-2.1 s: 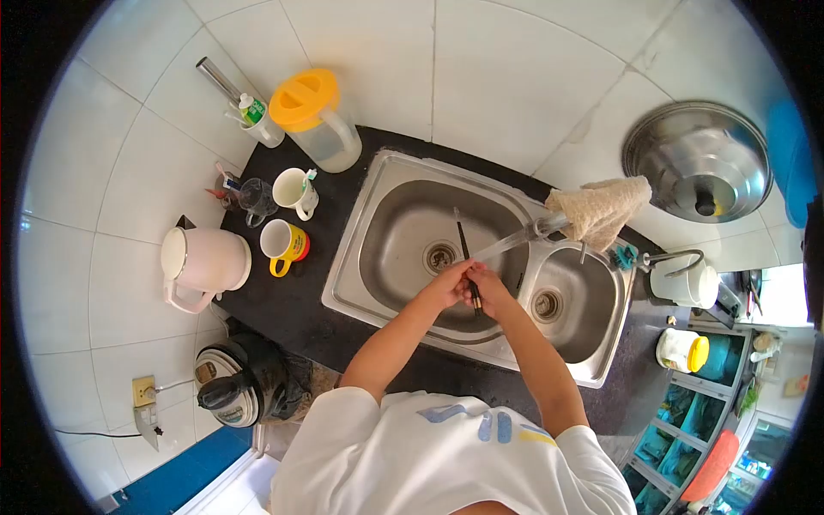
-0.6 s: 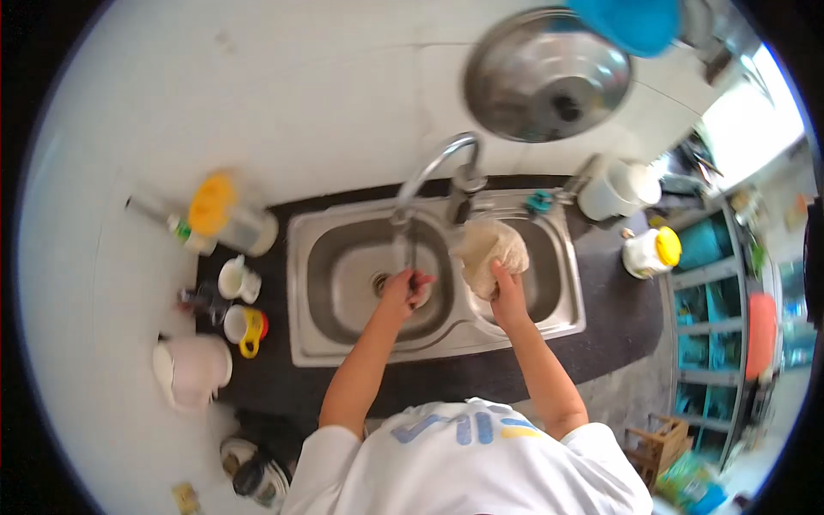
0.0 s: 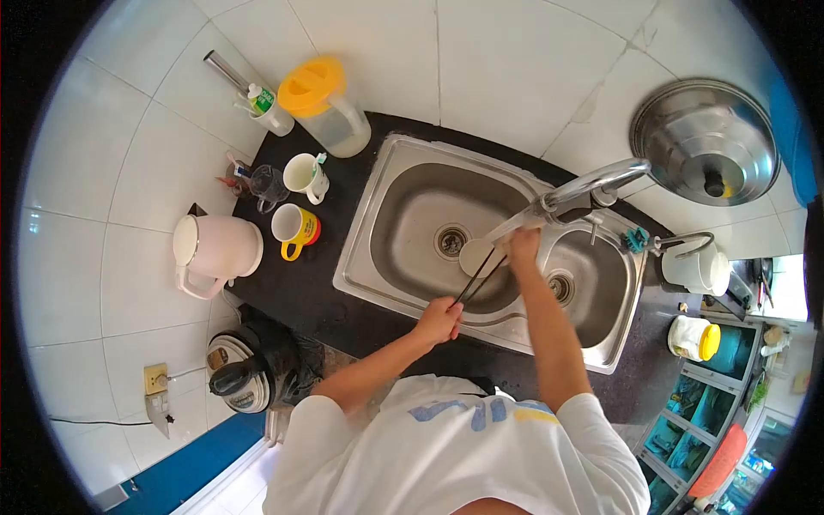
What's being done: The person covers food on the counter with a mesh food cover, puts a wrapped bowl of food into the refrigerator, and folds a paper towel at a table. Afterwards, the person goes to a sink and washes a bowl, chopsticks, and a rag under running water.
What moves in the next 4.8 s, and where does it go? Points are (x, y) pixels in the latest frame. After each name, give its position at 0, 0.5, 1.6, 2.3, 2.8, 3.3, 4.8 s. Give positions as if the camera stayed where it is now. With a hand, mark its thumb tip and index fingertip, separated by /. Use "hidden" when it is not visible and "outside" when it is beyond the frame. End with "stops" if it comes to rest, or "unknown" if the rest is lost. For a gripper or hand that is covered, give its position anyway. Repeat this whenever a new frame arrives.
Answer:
pair of black chopsticks: (479, 278) (479, 266) (355, 290) (353, 296) stops
beige dish rag: (518, 232) (477, 248) (486, 259) (465, 261) hidden hidden hidden
small white bowl: (478, 257) hidden (475, 259) (453, 250) (486, 247) (473, 257) (488, 257)
left hand: (460, 300)/(459, 311) (479, 272)/(481, 286) (355, 322)/(344, 308) (454, 250)/(444, 247) (477, 235)/(478, 226) (475, 238)/(482, 233) (485, 239)/(493, 235)
right hand: (511, 228)/(509, 224) (477, 249)/(475, 247) (481, 269)/(479, 262) (455, 280)/(452, 261) (478, 275)/(469, 253) (484, 272)/(469, 255) (493, 263)/(486, 251)

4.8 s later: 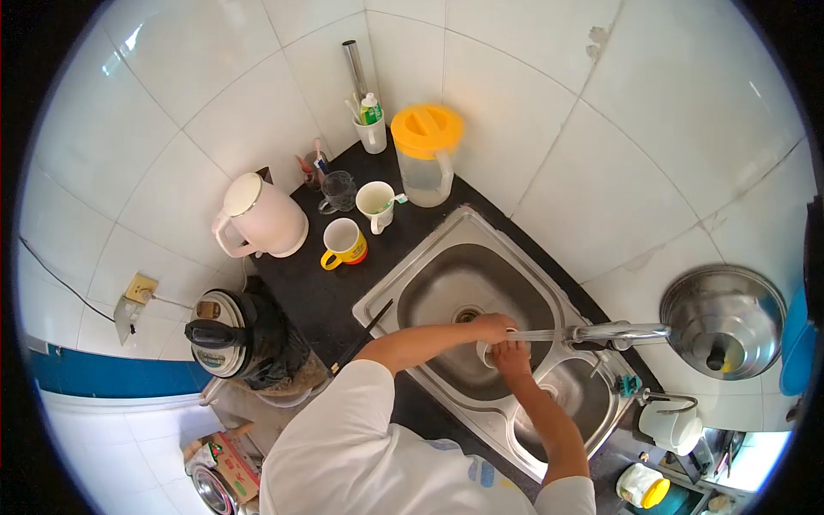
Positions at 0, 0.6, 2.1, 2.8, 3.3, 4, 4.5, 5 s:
beige dish rag: hidden (507, 357) (521, 322) (529, 320) (521, 355) (518, 333) (513, 359) (507, 366)
small white bowl: (496, 350) (486, 316) (504, 347) (502, 348) (500, 343) (498, 323) (500, 333) (503, 340)
left hand: (504, 335)/(511, 334) (499, 321)/(505, 307) (505, 365)/(510, 352) (505, 364)/(511, 350) (501, 342)/(511, 329) (509, 319)/(511, 322) (508, 341)/(508, 334) (494, 355)/(498, 337)
right hand: (498, 358)/(497, 344) (494, 360)/(499, 355) (513, 336)/(512, 335) (533, 332)/(518, 333) (532, 339)/(518, 331) (502, 347)/(507, 336) (526, 345)/(518, 345) (519, 348)/(513, 347)

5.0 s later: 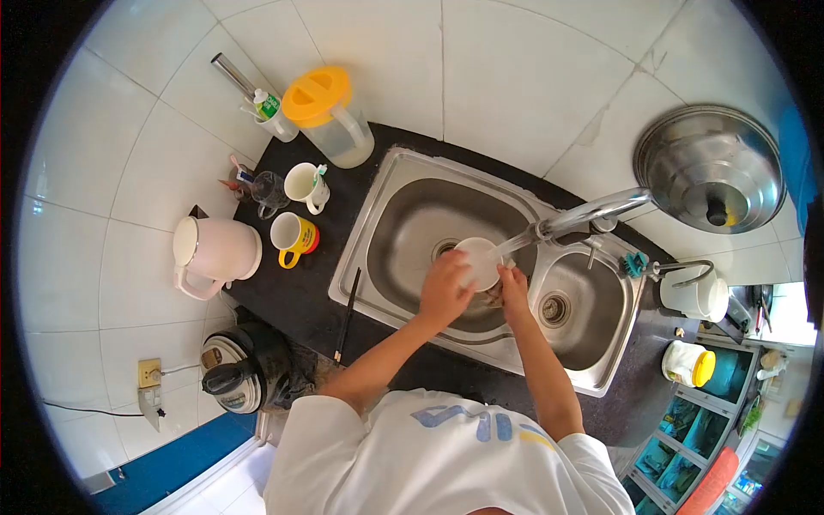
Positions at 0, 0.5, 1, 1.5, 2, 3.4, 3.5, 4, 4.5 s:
beige dish rag: (497, 288) (509, 268) (485, 273) hidden hidden (588, 271) (589, 268) (538, 292) (510, 285)
small white bowl: (476, 264) (474, 260) (487, 267) (477, 281) (476, 283) (482, 273) (479, 274) (410, 257) (354, 329)
left hand: (474, 283)/(470, 263) (466, 243)/(461, 239) (491, 248)/(493, 243) (480, 263)/(484, 254) (475, 267)/(483, 259) (467, 266)/(478, 246) (467, 265)/(477, 242) (393, 255)/(387, 234) (337, 333)/(332, 320)
right hand: (501, 265)/(496, 266) (490, 287)/(502, 269) (475, 297)/(470, 272) (476, 294)/(470, 283) (478, 293)/(471, 281) (592, 268)/(593, 259) (594, 262)/(595, 255) (567, 277)/(544, 273) (530, 263)/(516, 257)

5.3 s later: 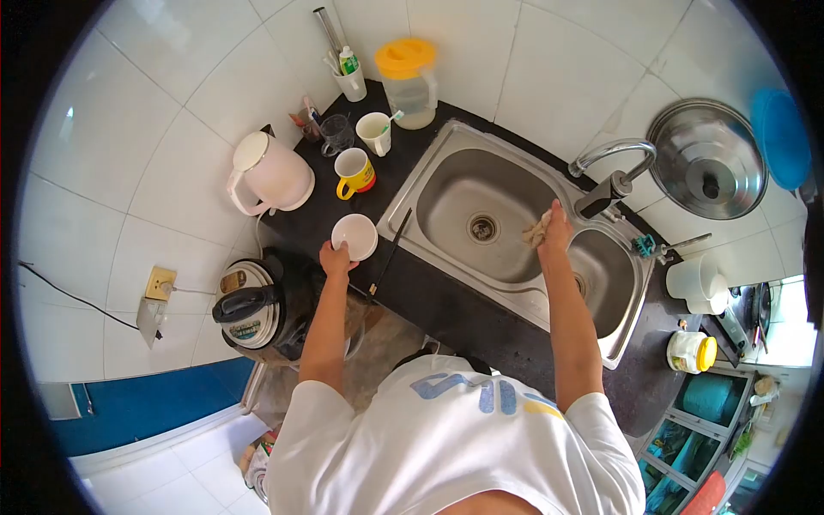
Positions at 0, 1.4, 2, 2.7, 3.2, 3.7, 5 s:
beige dish rag: (538, 229) (535, 223) (527, 234) (519, 244) (526, 247) (533, 253) (581, 282)
left hand: (345, 243)/(336, 240) (542, 216)/(551, 200) (553, 218)/(557, 187) (503, 219)/(499, 216) (533, 239)/(524, 214) (546, 265)/(537, 221) (565, 279)/(573, 262)
right hand: (557, 200)/(553, 208) (518, 249)/(520, 228) (519, 239)/(523, 219) (521, 257)/(525, 243) (537, 264)/(542, 241) (552, 266)/(543, 253) (622, 247)/(616, 250)

